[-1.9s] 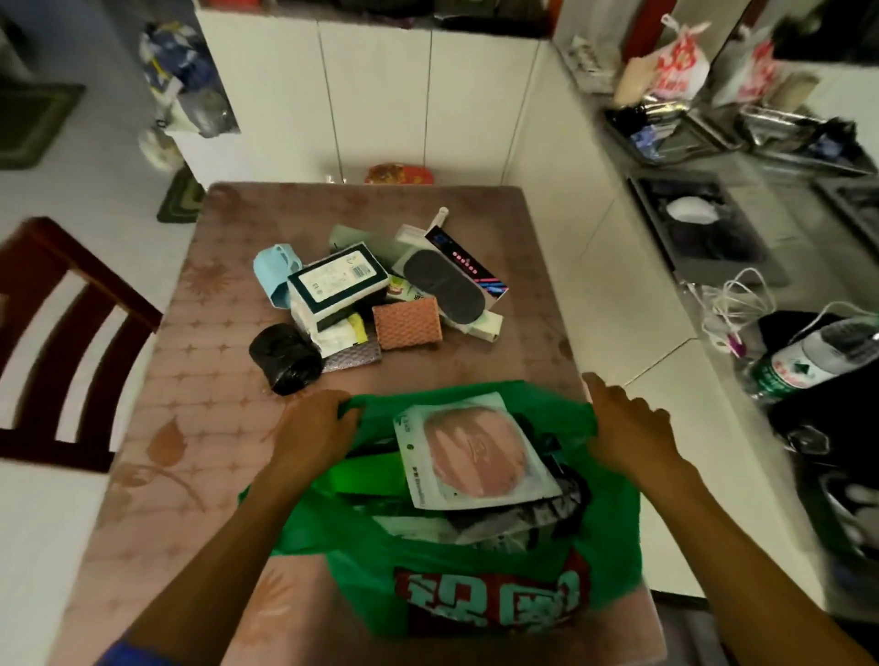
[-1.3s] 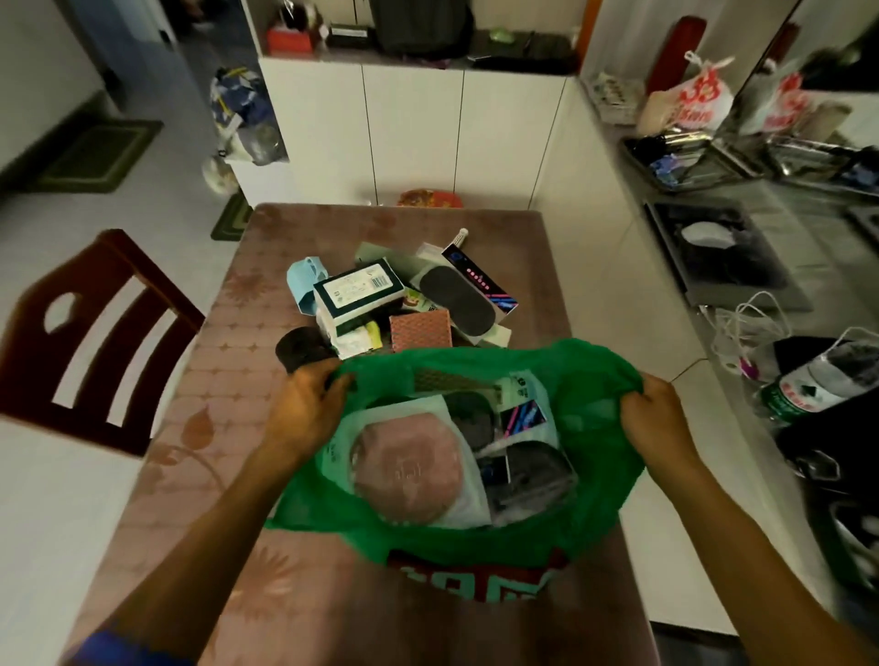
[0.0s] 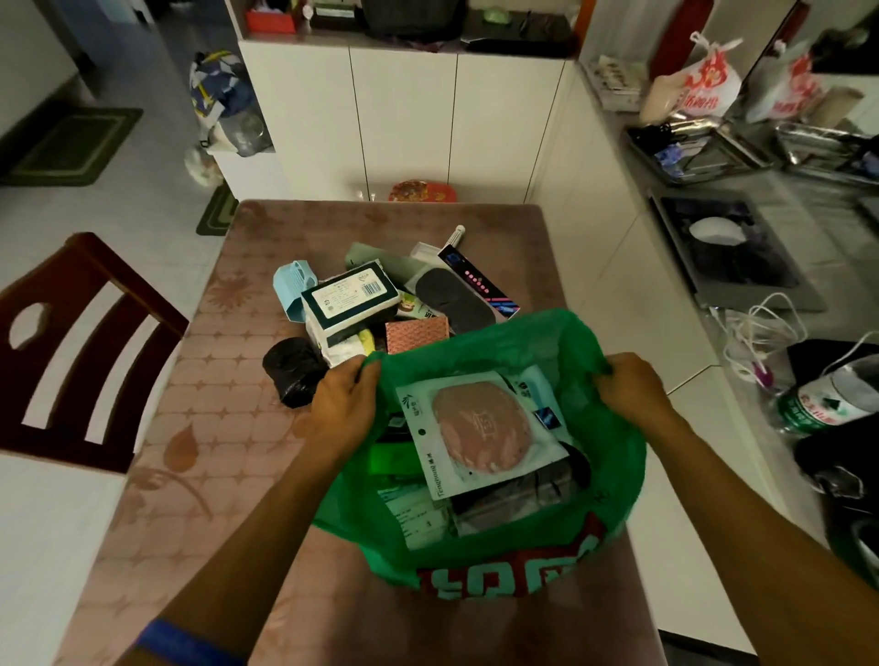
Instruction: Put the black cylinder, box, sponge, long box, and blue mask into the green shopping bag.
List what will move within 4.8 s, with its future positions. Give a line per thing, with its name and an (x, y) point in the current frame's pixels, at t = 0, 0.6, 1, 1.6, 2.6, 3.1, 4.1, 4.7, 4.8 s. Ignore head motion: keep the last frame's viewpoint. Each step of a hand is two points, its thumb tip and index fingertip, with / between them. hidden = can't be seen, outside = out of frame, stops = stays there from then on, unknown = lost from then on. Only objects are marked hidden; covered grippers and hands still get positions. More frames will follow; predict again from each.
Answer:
green shopping bag: (483, 474) (483, 494) (483, 492) (466, 463) (492, 459) (467, 439) (472, 458) (426, 443) (426, 438)
black cylinder: (294, 371) (294, 371) (294, 371) (301, 365) (536, 417) (558, 390) stops
dark box with white label: (350, 303) (350, 303) (350, 303) (350, 303) (350, 303) (364, 289) (516, 431) (499, 426) (499, 426)
left hand: (373, 359)/(376, 387) (401, 369)/(392, 397) (408, 380)/(396, 387) (312, 389)/(283, 351) (561, 453)/(539, 379) (371, 321)/(349, 284) (518, 470)/(486, 403) (342, 378)/(341, 333) (351, 373)/(348, 327)
right hand: (592, 374)/(592, 373) (644, 428)/(625, 429) (500, 432)/(478, 392) (436, 442)/(432, 442) (659, 404)/(667, 401) (587, 353)/(564, 384) (666, 316)/(591, 350) (532, 338)/(497, 362) (541, 349)/(506, 371)

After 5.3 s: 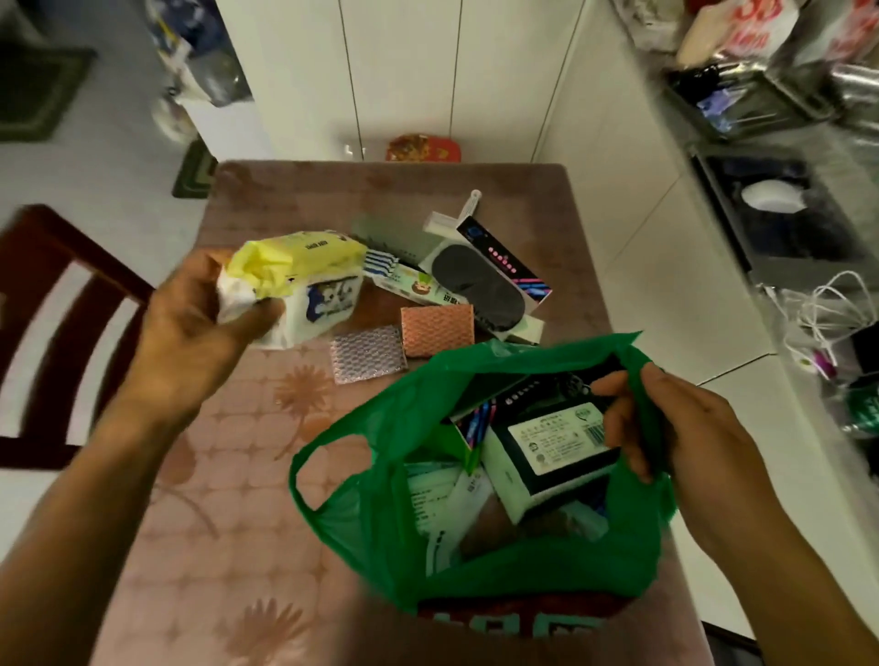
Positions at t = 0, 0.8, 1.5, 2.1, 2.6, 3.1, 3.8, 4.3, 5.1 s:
green shopping bag: (494, 488) (542, 516) (519, 512) (497, 476) (515, 491) (554, 515) (503, 441) (526, 474) (585, 468)
dark box with white label: (552, 448) (552, 448) (552, 448) (537, 432) (552, 428) stops
yellow and white soft pack: (294, 287) (461, 525) stops
silver sponge: (367, 353) (367, 353) (367, 353) (345, 340) (307, 318) hidden hidden hidden hidden
orange sponge: (437, 330) (437, 330) (437, 330) (437, 330) (437, 330) (437, 330) (454, 340) (423, 303) (572, 494)
left hand: (284, 307)/(271, 274) (401, 489)/(367, 469) (379, 445)/(366, 469) unknown
right hand: (657, 367)/(596, 395) (641, 391)/(627, 432) (668, 366)/(734, 331) (537, 464)/(537, 421) (655, 435)/(661, 403) (683, 406)/(668, 377) (619, 375)/(610, 356) (644, 400)/(643, 368) (698, 383)/(698, 363)

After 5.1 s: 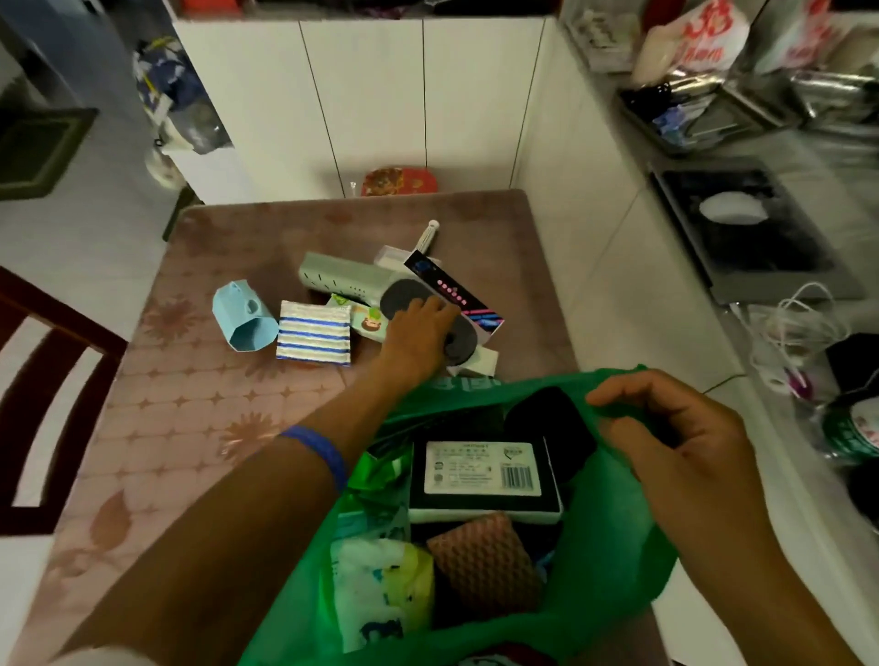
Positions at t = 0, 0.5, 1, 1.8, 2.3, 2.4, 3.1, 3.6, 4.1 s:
green shopping bag: (474, 536) (468, 544) (467, 529) (452, 536) (453, 537) (460, 533) (467, 536) (466, 522) (453, 521)
packaged black eye mask: (442, 312) (447, 301) (441, 550) (431, 578) stops
blue and white striped sponge: (315, 332) (315, 332) (315, 332) (308, 351) (364, 510) (388, 508) (350, 560) stops
long white and green box: (391, 330) (391, 330) (391, 330) (391, 330) (391, 330) (391, 330) (391, 330) (389, 335) (400, 293)
left hand: (438, 350)/(450, 308) (420, 297)/(430, 283) (406, 598)/(403, 514) (324, 366)/(336, 339) (369, 563)/(383, 525) (387, 560)/(393, 525) (315, 500)/(298, 480) (265, 445)/(245, 448) (198, 428)/(227, 412)
right hand: (603, 430)/(589, 410) (631, 432)/(621, 413) (591, 430)/(576, 416) (536, 403)/(542, 348) (575, 403)/(563, 365) (579, 399)/(565, 363) (651, 370)/(641, 372) (372, 347)/(379, 331) (421, 329)/(433, 301)

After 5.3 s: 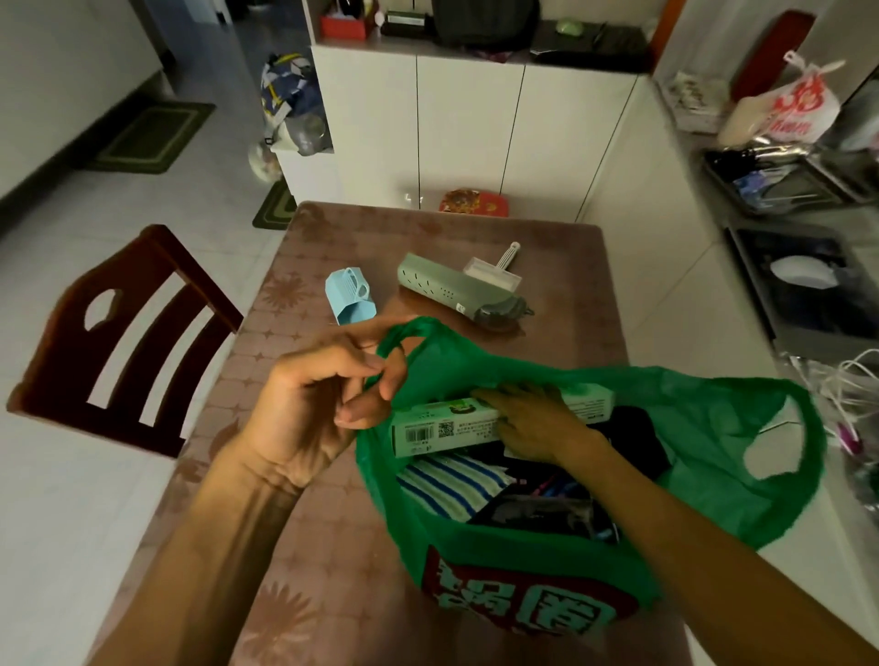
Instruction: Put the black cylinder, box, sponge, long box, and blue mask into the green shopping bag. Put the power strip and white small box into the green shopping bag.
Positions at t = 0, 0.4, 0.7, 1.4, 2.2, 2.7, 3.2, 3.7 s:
green shopping bag: (556, 488) (550, 500) (558, 490) (526, 479) (575, 514) (550, 503) (469, 424) (507, 449)
long white and green box: (494, 419) (478, 446) (465, 412) (459, 406) stops
light blue cup: (350, 297) (350, 297) (350, 297) (353, 279) (661, 549) hidden hidden hidden
gray-green perforated power strip: (461, 291) (461, 291) (461, 291) (461, 291) (461, 291) (461, 291) (444, 285) (471, 229)
left hand: (379, 371)/(427, 328) (401, 398)/(433, 350) (346, 335)/(368, 350) (372, 282)/(373, 273) (642, 586)/(661, 579) (397, 357)/(378, 331) (392, 348)/(389, 365) (375, 336)/(386, 354)
right hand: (493, 430)/(468, 397) (475, 439)/(448, 409) (524, 372)/(499, 372) (630, 402)/(612, 381) (785, 451)/(780, 442) (488, 281)/(492, 251) (476, 323)/(491, 282) (478, 298)/(504, 258)

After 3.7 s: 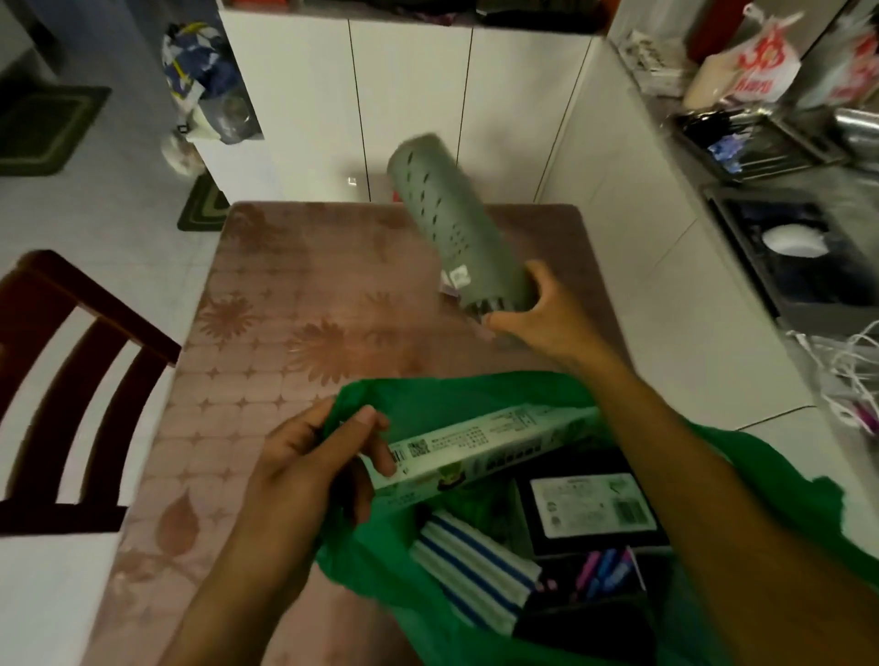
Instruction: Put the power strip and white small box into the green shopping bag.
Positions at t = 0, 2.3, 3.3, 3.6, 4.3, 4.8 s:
green shopping bag: (563, 536) (575, 522) outside outside outside (571, 530)
black cylinder: hidden hidden hidden hidden (682, 497) (618, 361)
dark box with white label: (591, 508) (591, 508) hidden hidden (640, 519) (548, 426)
long white and green box: (474, 453) (474, 453) (474, 453) (474, 453) (521, 464) (538, 333)
gray-green perforated power strip: (460, 231) (531, 568) (531, 568) (531, 568) (555, 575) (443, 389)
small white case with handle: hidden (491, 290) (591, 525) (540, 499) (703, 618) (522, 336)
left hand: (370, 412)/(389, 435) (381, 408)/(400, 406) (548, 497)/(576, 466) (562, 534)/(562, 504) (335, 437)/(388, 450) (41, 34)/(198, 145)
right hand: (482, 320)/(505, 265) (507, 318)/(511, 304) (585, 580)/(561, 489) (526, 559)/(527, 466) outside outside

